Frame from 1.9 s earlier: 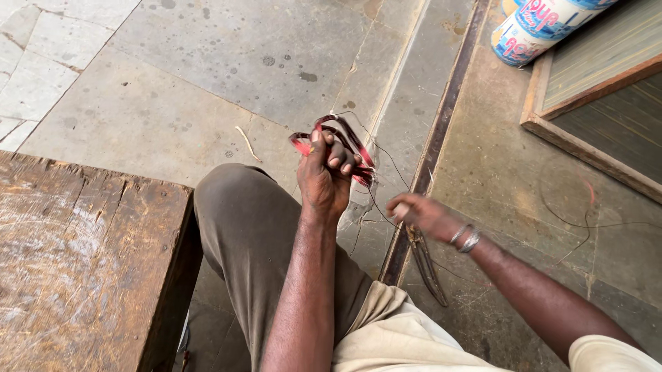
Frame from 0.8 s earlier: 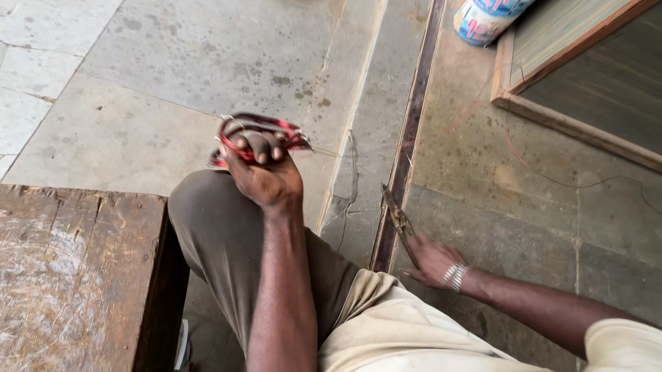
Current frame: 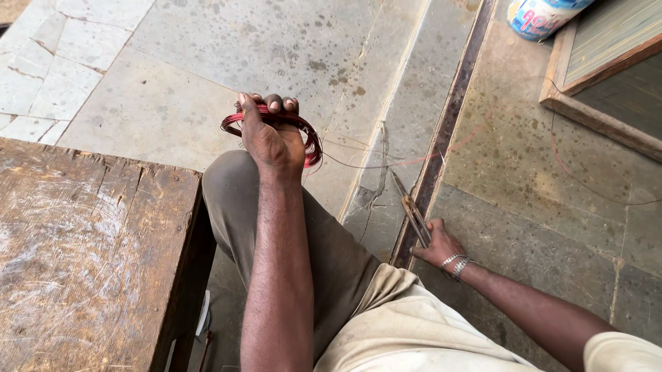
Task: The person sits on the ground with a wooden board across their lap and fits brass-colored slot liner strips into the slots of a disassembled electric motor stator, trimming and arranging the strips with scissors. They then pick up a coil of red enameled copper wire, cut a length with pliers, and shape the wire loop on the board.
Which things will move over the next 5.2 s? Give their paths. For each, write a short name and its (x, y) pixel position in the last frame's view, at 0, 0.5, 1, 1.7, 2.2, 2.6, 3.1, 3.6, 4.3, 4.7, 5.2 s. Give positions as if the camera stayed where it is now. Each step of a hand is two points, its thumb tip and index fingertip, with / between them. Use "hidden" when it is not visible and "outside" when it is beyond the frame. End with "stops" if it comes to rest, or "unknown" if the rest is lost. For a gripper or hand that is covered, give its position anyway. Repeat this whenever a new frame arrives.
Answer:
red copper wire coil: (275, 129) (259, 103) (260, 112) (262, 113) (261, 115) (265, 114) (272, 117) (263, 117) stops
rusty metal snips (cutting pliers): (412, 211) (433, 250) (417, 227) (484, 204) (497, 181) (490, 175) (491, 175) (491, 177) (494, 161) (493, 166) (493, 169)
left hand: (238, 97)/(256, 101) (217, 64)/(238, 73) (220, 76)/(238, 82) (227, 71)/(244, 79) (226, 73)/(243, 81) (222, 69)/(241, 76) (216, 72)/(234, 73) (222, 77)/(237, 83) (229, 77)/(239, 83) stops
right hand: (413, 249)/(430, 225) (436, 275)/(428, 259) (444, 281)/(437, 270) (488, 240)/(478, 215) (499, 221)/(488, 189) (498, 217)/(485, 185) (492, 212)/(490, 200) (491, 207)/(490, 196) (495, 189)/(492, 182) (497, 194)/(492, 188) (496, 195)/(493, 189)

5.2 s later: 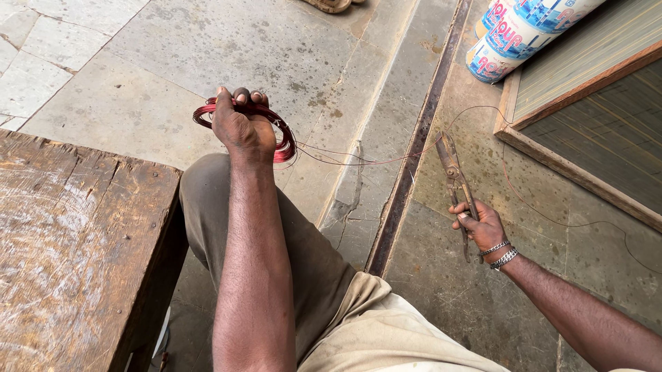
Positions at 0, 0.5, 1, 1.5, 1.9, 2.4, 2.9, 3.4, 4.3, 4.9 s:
red copper wire coil: (247, 124) (263, 116) (264, 116) (260, 120) (258, 91) outside outside outside (54, 225) (6, 240)
rusty metal snips (cutting pliers): (457, 189) (450, 205) (439, 216) (435, 234) (438, 260) hidden hidden hidden hidden hidden
left hand: (215, 82)/(225, 88) (197, 95)/(215, 94) (201, 94)/(216, 95) (203, 95)/(220, 97) (214, 78)/(242, 88) (94, 35)/(159, 121) unknown
right hand: (459, 214)/(457, 209) (445, 221)/(438, 227) (431, 224)/(427, 236) (430, 246)/(449, 259) (432, 248)/(449, 236) outside outside outside (59, 161)/(22, 138) (80, 236)/(56, 229)

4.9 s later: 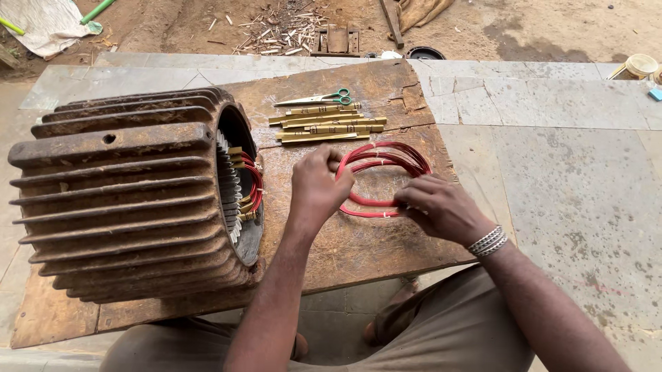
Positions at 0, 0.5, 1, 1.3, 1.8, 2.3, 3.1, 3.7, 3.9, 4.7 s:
red copper wire coil: (381, 179) (392, 187) (390, 182) (393, 192) (383, 177) (374, 171) (384, 174) (383, 176) (373, 174) (370, 173)
left hand: (344, 171)/(338, 163) (344, 185)/(338, 179) (339, 178)/(337, 176) (341, 180)/(341, 177) (368, 206)/(363, 184) (361, 203)/(362, 196) (337, 205)/(350, 200) (345, 202)/(345, 199) (339, 212)/(339, 197) (387, 195)/(381, 191)
right hand: (399, 211)/(398, 197) (390, 221)/(391, 211) (425, 159)/(428, 158) (390, 233)/(386, 211) (389, 210)/(384, 190) (394, 206)/(387, 196) (410, 194)/(405, 190) (411, 205)/(406, 195) (397, 207)/(389, 193) (405, 197)/(399, 183)

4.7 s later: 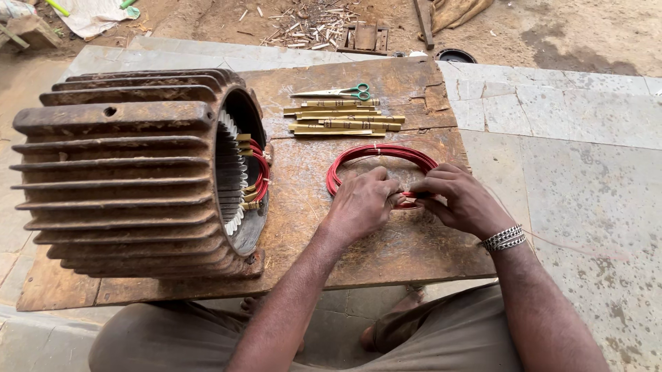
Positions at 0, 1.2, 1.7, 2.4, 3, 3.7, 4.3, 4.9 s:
red copper wire coil: (383, 174) (386, 177) (388, 180) (391, 176) (391, 174) (384, 169) (398, 172) (396, 173)
left hand: (399, 198)/(394, 193) (393, 203)/(387, 199) (350, 200)/(351, 197) (333, 177)/(338, 177) (321, 168)/(343, 166) (402, 189)/(392, 188) (344, 175)/(337, 160) (334, 164)/(337, 170)
right hand: (417, 202)/(412, 187) (406, 207)/(409, 196) (408, 210)/(418, 207) (395, 217)/(411, 216) (402, 205)/(412, 208) (407, 176)/(412, 175) (416, 182)/(426, 191) (392, 212)/(404, 216)

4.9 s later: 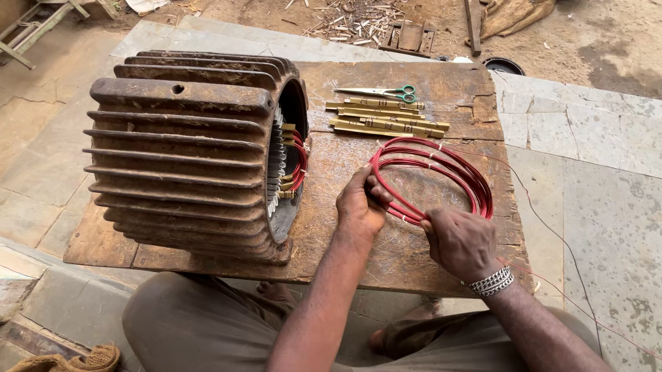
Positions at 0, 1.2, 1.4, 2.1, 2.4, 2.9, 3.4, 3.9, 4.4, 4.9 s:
red copper wire coil: (430, 181) (420, 177) (424, 172) (435, 175) (441, 169) (422, 181) (421, 180) (413, 185) (411, 187) (414, 199)
left hand: (367, 163)/(369, 170) (412, 215)/(425, 208) (417, 209)/(424, 211) (392, 199)/(394, 195) (381, 184)/(373, 178) (359, 181)/(367, 182) (359, 179)/(368, 177) (351, 182)/(368, 177) (343, 176)/(370, 174) (360, 185)/(364, 171)
right hand: (422, 220)/(433, 225) (435, 198)/(441, 197) (433, 198)/(440, 201) (436, 202)/(441, 208) (453, 199)/(459, 204) (422, 221)/(431, 221) (453, 195)/(449, 200) (422, 217)/(422, 210) (418, 228)/(417, 216) (424, 235)/(414, 223)

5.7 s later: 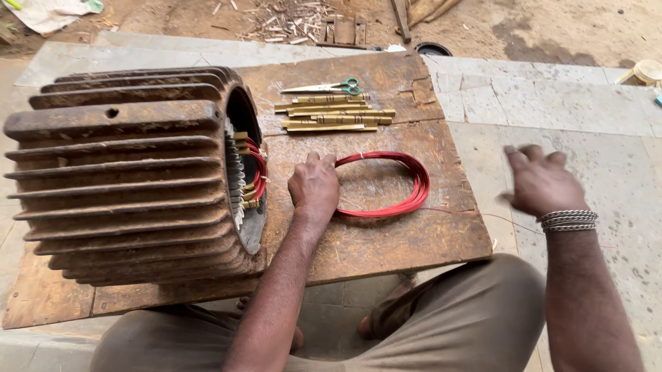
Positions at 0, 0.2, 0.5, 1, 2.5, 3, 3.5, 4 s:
red copper wire coil: (379, 185) (376, 185) (374, 191) (369, 191) (378, 197) (376, 196) (379, 198) (368, 198)
left hand: (320, 169)/(328, 165) (317, 171)/(327, 165) (344, 172)/(341, 156) (339, 169)/(331, 180) (363, 178)/(367, 169) (353, 172)/(348, 153) (378, 190)/(372, 193) (342, 173)/(338, 197)
right hand: (504, 187)/(506, 147) (408, 162)/(402, 119) (357, 163)/(353, 157) (406, 169)/(405, 161) (427, 190)/(433, 186) (366, 163)/(364, 155) (382, 181)/(378, 173) (417, 177)/(411, 177)

